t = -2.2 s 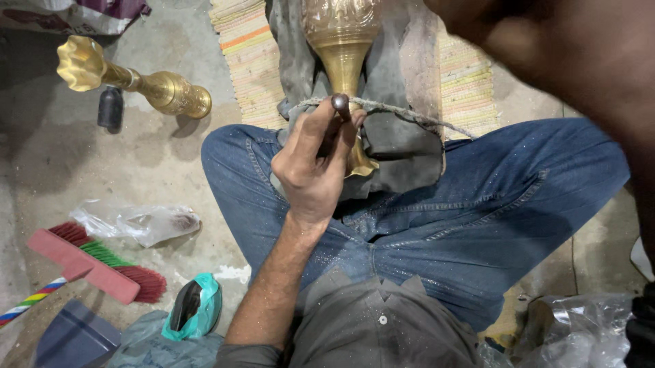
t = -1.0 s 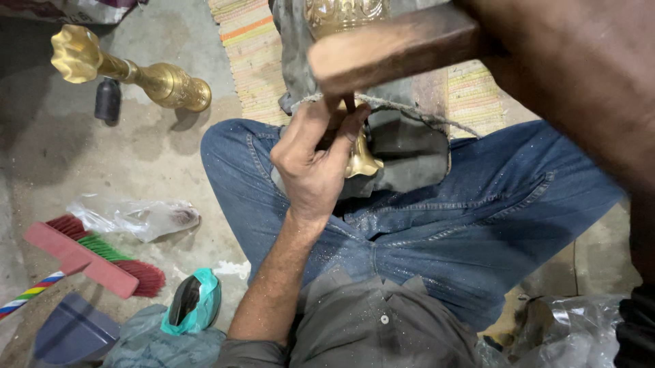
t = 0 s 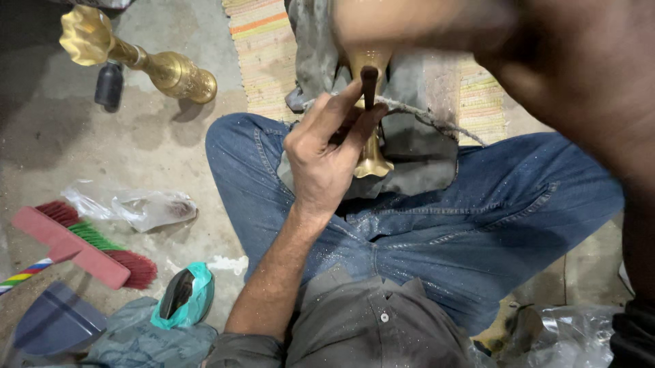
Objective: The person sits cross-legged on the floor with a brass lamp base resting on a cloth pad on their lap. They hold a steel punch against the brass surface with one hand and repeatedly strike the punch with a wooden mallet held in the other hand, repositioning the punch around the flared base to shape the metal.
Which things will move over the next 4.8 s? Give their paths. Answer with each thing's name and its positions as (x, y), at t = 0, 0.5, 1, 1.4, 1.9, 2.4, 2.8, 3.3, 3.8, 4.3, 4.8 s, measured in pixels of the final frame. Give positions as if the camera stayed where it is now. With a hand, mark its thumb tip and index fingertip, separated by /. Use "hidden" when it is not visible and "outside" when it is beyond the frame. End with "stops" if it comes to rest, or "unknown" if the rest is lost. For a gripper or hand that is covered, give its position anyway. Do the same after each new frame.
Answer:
dark steel punch: (368, 90) (373, 88) (374, 88) (372, 87) (375, 86) (375, 92) (377, 88) (375, 97) (377, 99) (382, 94) (382, 98)
wooden block mallet: (430, 22) (515, 12) (484, 3) (508, 12) (473, 16) (434, 44) (482, 9) (429, 52) (440, 46) (448, 19) (520, 5)
left hand: (379, 117)/(364, 79) (379, 119)/(363, 84) (383, 118)/(369, 81) (380, 118)/(364, 84) (385, 117)/(374, 83) (385, 118)/(380, 96) (384, 121)/(376, 87) (383, 123)/(379, 86) (385, 122)/(383, 92) (386, 128)/(385, 90) (384, 133)/(383, 96)
right hand: (484, 57)/(499, 33) (480, 42)/(488, 35) (474, 48)/(499, 27) (476, 46)/(495, 32) (467, 50)/(491, 24) (485, 56)/(501, 40) (476, 52)/(502, 38) (476, 59)/(491, 41) (484, 46)/(493, 31) (475, 41)/(503, 31) (474, 49)/(489, 36)

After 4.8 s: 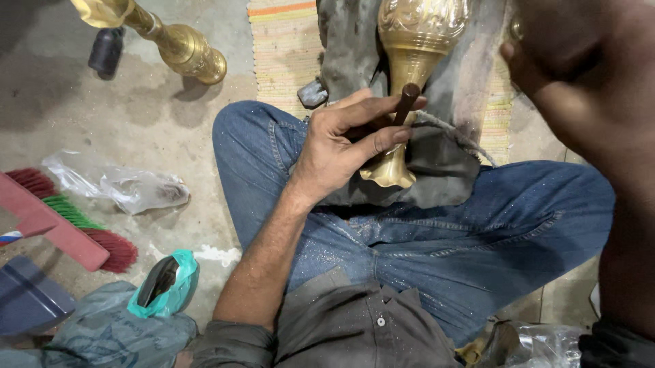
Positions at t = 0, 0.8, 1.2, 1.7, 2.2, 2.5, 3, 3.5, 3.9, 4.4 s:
dark steel punch: (404, 106) (318, 113) (251, 115) (288, 127) (314, 130) (349, 121) (408, 98) (407, 92) (405, 89) (399, 98)
wooden block mallet: (558, 36) (546, 58) (391, 240) (367, 271) (342, 304) (326, 325) (479, 67) (479, 49) (514, 62) (455, 64)
left hand: (401, 142)/(406, 105) (336, 121)/(336, 99) (262, 115)/(255, 96) (304, 137)/(295, 112) (331, 146)/(326, 116) (363, 141)/(358, 105) (409, 125)/(401, 88) (406, 123)/(403, 83) (402, 121)/(398, 83) (400, 122)/(393, 88)
right hand: (504, 71)/(522, 61) (495, 100)/(538, 56) (417, 291)/(399, 230) (390, 267)/(377, 208) (436, 212)/(442, 158) (415, 252)/(412, 191) (492, 116)/(514, 70) (520, 86)/(541, 65) (512, 95)/(520, 82) (501, 83)/(516, 66)

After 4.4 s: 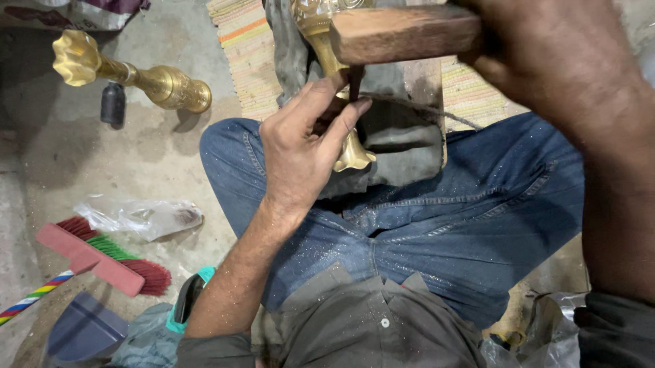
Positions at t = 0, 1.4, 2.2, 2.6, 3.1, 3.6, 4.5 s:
dark steel punch: (355, 82) (350, 82) (348, 87) (347, 81) (347, 81) (343, 81) (346, 93)
wooden block mallet: (411, 35) (405, 29) (401, 35) (477, 16) hidden hidden (396, 43)

